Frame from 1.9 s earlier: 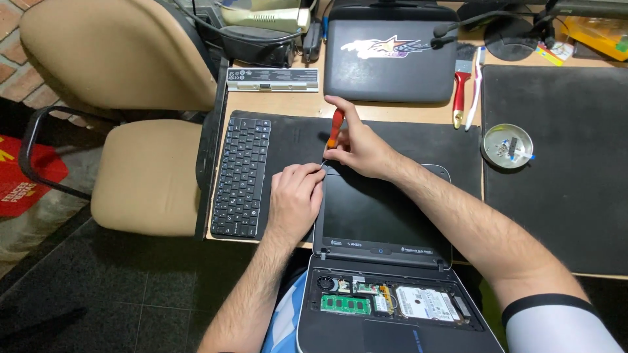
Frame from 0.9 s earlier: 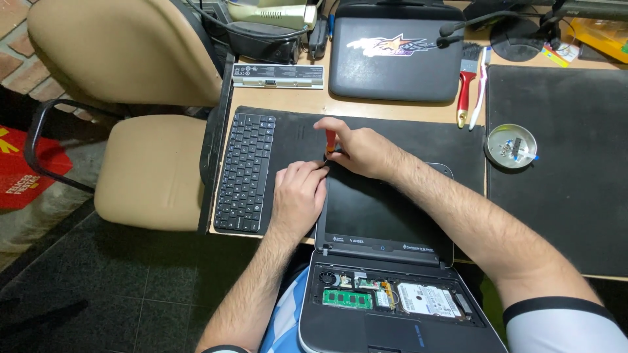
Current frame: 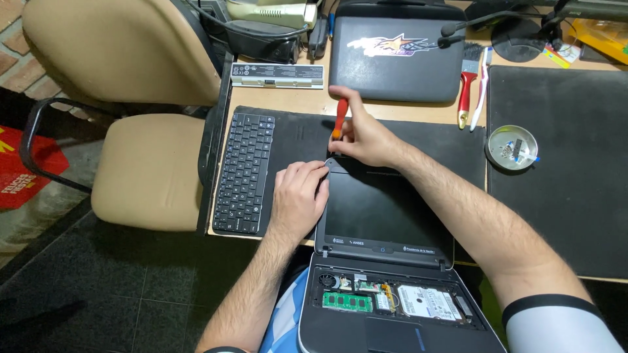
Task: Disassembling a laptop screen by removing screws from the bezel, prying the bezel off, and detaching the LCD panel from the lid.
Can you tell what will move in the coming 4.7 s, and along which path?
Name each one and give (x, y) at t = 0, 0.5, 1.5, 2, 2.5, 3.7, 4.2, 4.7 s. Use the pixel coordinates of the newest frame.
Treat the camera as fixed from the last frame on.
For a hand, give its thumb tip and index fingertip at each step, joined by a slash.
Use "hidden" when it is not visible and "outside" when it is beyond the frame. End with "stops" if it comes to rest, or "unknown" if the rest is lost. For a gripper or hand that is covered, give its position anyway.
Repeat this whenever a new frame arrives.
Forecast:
red and orange screwdriver: (339, 126) (377, 127) (374, 140) (374, 138) (380, 128) (431, 136) (435, 138) (420, 150)
left hand: (326, 180)/(327, 171) (327, 180)/(328, 167) (326, 180)/(328, 168) (327, 180)/(329, 168) (343, 174)/(341, 157) (382, 176)/(366, 160) stops
right hand: (332, 147)/(328, 90) (364, 151)/(379, 88) (366, 155)/(370, 121) (365, 159)/(372, 124) (365, 155)/(374, 108) (411, 156)/(428, 113) (415, 159)/(432, 119) (411, 162)/(419, 135)

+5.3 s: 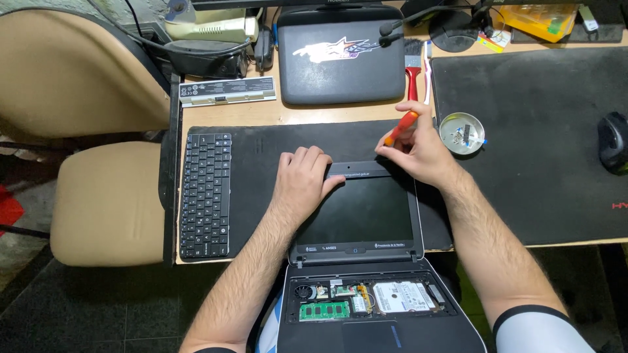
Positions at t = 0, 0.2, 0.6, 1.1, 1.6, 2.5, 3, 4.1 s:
red and orange screwdriver: (398, 131) (414, 133) (412, 140) (419, 137) stops
left hand: (346, 178)/(327, 163) (348, 179)/(327, 165) (360, 181)/(329, 163) (362, 182)/(330, 164) (355, 182)/(318, 165) (351, 182)/(314, 167) (349, 182)/(312, 166) (321, 183)/(289, 173)
right hand: (382, 149)/(397, 109) (397, 151)/(411, 111) (405, 158)/(405, 110) (364, 179)/(366, 154) (361, 185)/(381, 162) (357, 184)/(393, 161) (377, 174)/(406, 162) (405, 201)/(422, 189)

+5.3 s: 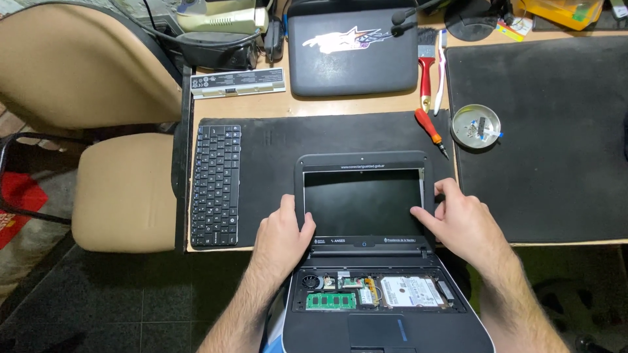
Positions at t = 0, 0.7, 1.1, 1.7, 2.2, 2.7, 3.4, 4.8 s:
dark gray screen bezel: (363, 203) (362, 205) (363, 200) (374, 221) (365, 221) (368, 221) (359, 172) (225, 179)
left hand: (305, 216)/(295, 207) (306, 226)/(290, 194) (306, 227)/(293, 184) (289, 214)/(289, 210) (295, 205)/(282, 214) (294, 204)/(292, 201) (297, 206)/(293, 209) (291, 235)/(263, 222)
right hand: (421, 212)/(435, 196) (423, 221)/(434, 197) (427, 232)/(430, 187) (442, 207)/(452, 206) (432, 196)/(439, 204) (433, 194)/(438, 197) (429, 210)/(437, 166) (405, 168)/(402, 157)

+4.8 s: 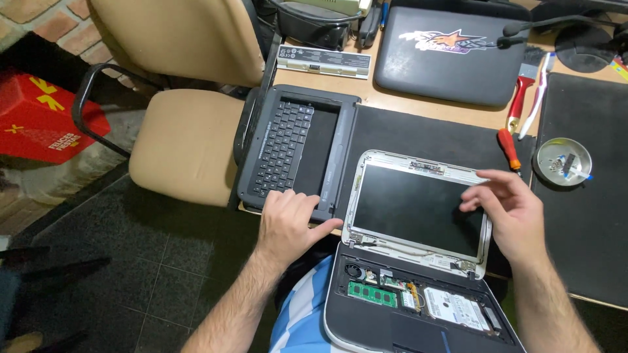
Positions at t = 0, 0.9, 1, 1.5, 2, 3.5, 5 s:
red and orange screwdriver: (509, 151) (509, 151) (509, 151) (509, 151) (509, 151) (509, 151) (550, 188)
left hand: (343, 223)/(317, 203) (331, 222)/(306, 209) (330, 226)/(305, 208) (321, 220)/(326, 192) (318, 219)/(322, 196) (320, 215)/(337, 202) (396, 207)/(404, 199)
right hand: (477, 189)/(476, 176) (496, 197)/(495, 195) (496, 197)/(495, 195) (492, 210)/(492, 207) (487, 214)/(487, 211) (486, 210)/(484, 208) (529, 184)/(593, 172)

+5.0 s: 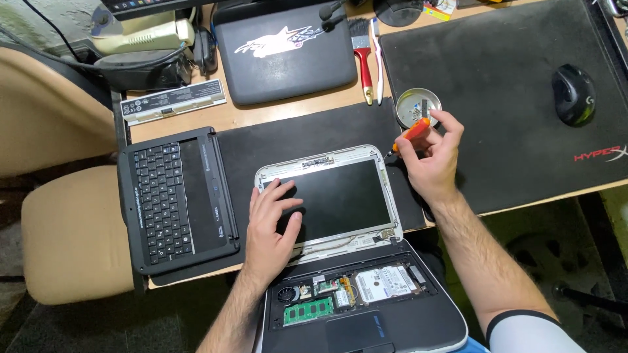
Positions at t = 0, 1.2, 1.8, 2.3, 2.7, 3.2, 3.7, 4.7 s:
red and orange screwdriver: (409, 137) (392, 145) (399, 145) (396, 145) (394, 148) (394, 143) (393, 142) (471, 105)
left hand: (299, 213)/(303, 201) (268, 215)/(268, 210) stops
right hand: (398, 139)/(434, 110) (404, 137)/(398, 129) (400, 135)/(404, 131) (403, 129)/(397, 132) (397, 135)/(397, 131) (400, 129)/(396, 128) (404, 122)/(399, 136) (455, 95)/(457, 95)

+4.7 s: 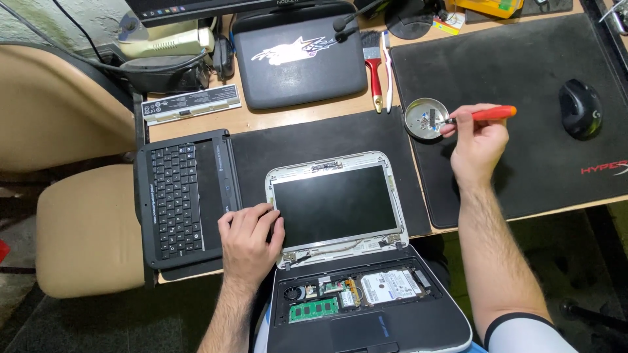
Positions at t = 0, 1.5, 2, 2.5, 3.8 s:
red and orange screwdriver: (479, 116) (283, 222) (277, 236) (269, 252) (263, 243)
left hand: (279, 217)/(278, 213) (268, 235)/(271, 230) (267, 238)/(269, 232) (266, 238)/(268, 234) (269, 238)/(264, 237)
right hand: (463, 106)/(465, 107) (279, 234)/(277, 214) (266, 268)/(256, 261) (266, 275)/(261, 252) (263, 247)/(253, 247)

